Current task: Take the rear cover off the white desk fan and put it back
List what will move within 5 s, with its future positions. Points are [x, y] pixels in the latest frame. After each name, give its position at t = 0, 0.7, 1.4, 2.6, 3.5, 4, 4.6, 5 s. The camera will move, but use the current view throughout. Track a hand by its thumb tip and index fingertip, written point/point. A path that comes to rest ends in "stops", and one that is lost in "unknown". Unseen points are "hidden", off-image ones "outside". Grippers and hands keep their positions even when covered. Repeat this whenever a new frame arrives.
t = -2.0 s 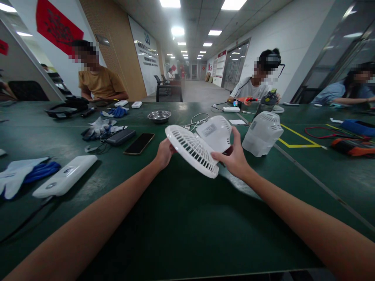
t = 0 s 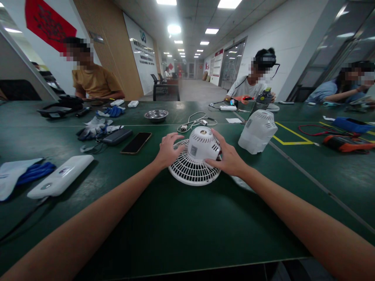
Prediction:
white fan grille with motor: [194, 165] [192, 174] [192, 170] [200, 173] [198, 160] [195, 154] [196, 145] [194, 149]
white vented motor cover: [203, 145] [203, 150] [202, 148] [202, 151] [201, 140] [208, 138] hidden hidden
left hand: [185, 148]/[184, 139] [191, 151]/[192, 144] [192, 158]/[195, 144] [196, 170]/[199, 134] [195, 158]/[189, 128] [178, 140]/[179, 137] [183, 145]/[183, 145] [184, 147]/[182, 146]
right hand: [207, 161]/[212, 129] [207, 163]/[209, 131] [204, 163]/[208, 131] [210, 168]/[208, 137] [214, 153]/[211, 133] [207, 156]/[218, 128] [220, 142]/[206, 147] [214, 146]/[207, 148]

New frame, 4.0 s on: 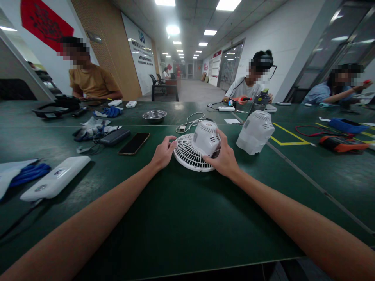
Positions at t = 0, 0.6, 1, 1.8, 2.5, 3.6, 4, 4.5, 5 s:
white fan grille with motor: [193, 155] [195, 146] stops
white vented motor cover: [206, 138] hidden hidden [229, 141] [229, 141] [245, 140] hidden hidden hidden
white vented motor cover: [261, 125] hidden hidden [260, 123] [272, 106] [266, 117] [268, 115] [271, 110] [214, 138]
stack of white motor covers: [254, 133] hidden hidden [256, 131] [259, 116] [257, 127] [257, 126] [253, 133] [253, 133]
left hand: [177, 141]/[177, 138] [181, 145]/[181, 145] stops
right hand: [205, 157]/[216, 129] [218, 142]/[204, 147] [213, 147]/[206, 149] [244, 135]/[252, 120] [245, 128]/[266, 123] [258, 127]/[275, 120] [261, 127]/[277, 118] [262, 125]/[287, 112] [215, 144]/[223, 138]

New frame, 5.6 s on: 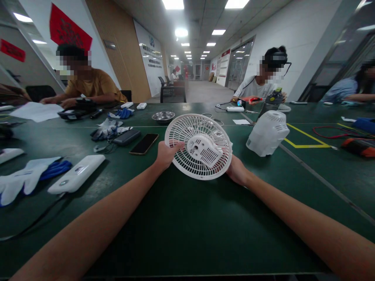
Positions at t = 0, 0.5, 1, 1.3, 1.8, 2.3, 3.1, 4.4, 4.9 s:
white fan grille with motor: [198, 147] [204, 149] [196, 164] [196, 163] [196, 164] [196, 164] [196, 166] [196, 170] [196, 172]
white vented motor cover: hidden hidden [221, 140] [221, 140] [233, 136] [225, 135] [206, 147] stops
left hand: [184, 143]/[182, 145] [180, 142]/[182, 144] [181, 145]/[187, 147] [183, 147]/[187, 147] [182, 146]/[187, 146] [183, 146]/[188, 146] [184, 147]/[187, 146] [197, 160]/[197, 145] [196, 160]/[198, 147]
right hand: [223, 146]/[213, 146] [224, 148]/[223, 142] [210, 168]/[211, 149] [224, 148]/[229, 132] [244, 136]/[237, 139] [239, 135]/[231, 136] [212, 161]/[215, 136] [212, 162]/[215, 135] [211, 161]/[213, 141]

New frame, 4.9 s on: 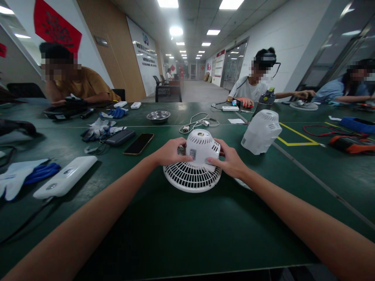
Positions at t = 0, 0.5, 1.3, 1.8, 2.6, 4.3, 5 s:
white fan grille with motor: [192, 171] [192, 170] [199, 168] [200, 170] [199, 168] [198, 151] [192, 148]
white vented motor cover: [202, 148] [201, 148] [202, 147] [202, 148] [202, 148] hidden [232, 142]
left hand: [192, 159]/[194, 146] [193, 159]/[195, 144] [198, 170]/[195, 126] [199, 168]/[198, 130] [199, 170]/[196, 129] [186, 145]/[184, 146] [182, 144]/[179, 144]

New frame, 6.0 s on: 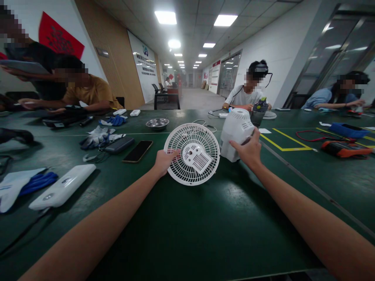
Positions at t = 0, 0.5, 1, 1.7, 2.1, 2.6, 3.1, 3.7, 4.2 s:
white fan grille with motor: [192, 154] [192, 153] [192, 153] [191, 153] [190, 154] [196, 153] [190, 169] stops
white vented motor cover: [241, 123] [258, 123] [255, 120] [220, 148] [219, 148] [219, 148] [219, 148] [223, 143] [206, 141]
stack of white motor covers: [236, 136] [250, 135] [248, 141] stops
left hand: [181, 150]/[179, 150] [181, 150]/[179, 150] [181, 150]/[179, 150] [180, 149]/[178, 150] [178, 148]/[176, 149] [160, 139]/[174, 150] [178, 152]/[183, 151] stops
right hand: [232, 141]/[254, 126] [250, 136]/[269, 124] [245, 137]/[267, 121] [217, 155]/[223, 139] [208, 156]/[201, 156] [214, 156]/[219, 141] [209, 163]/[211, 147] [234, 141]/[224, 145] [213, 152]/[219, 137]

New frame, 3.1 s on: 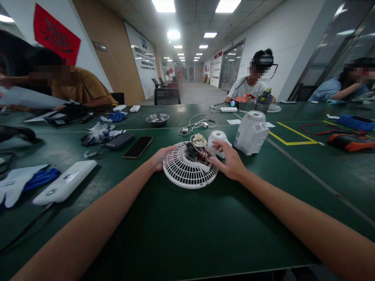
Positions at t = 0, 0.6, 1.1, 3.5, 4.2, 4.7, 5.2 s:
white fan grille with motor: [190, 165] [189, 164] [190, 164] [194, 176] [208, 142] [198, 153] [194, 150]
white vented motor cover: [219, 143] [224, 138] [207, 136] [204, 152] [220, 146] [210, 152] [228, 141]
left hand: [178, 147]/[183, 147] [177, 147]/[183, 147] [178, 147]/[183, 147] [198, 168]/[198, 147] [175, 137]/[184, 140] [186, 148]/[184, 149] [183, 146]/[180, 148]
right hand: [210, 158]/[212, 141] [236, 136]/[226, 140] [214, 147]/[220, 131] [207, 168]/[211, 143] [224, 143]/[215, 139] [215, 150]/[205, 150] [224, 151]/[230, 132]

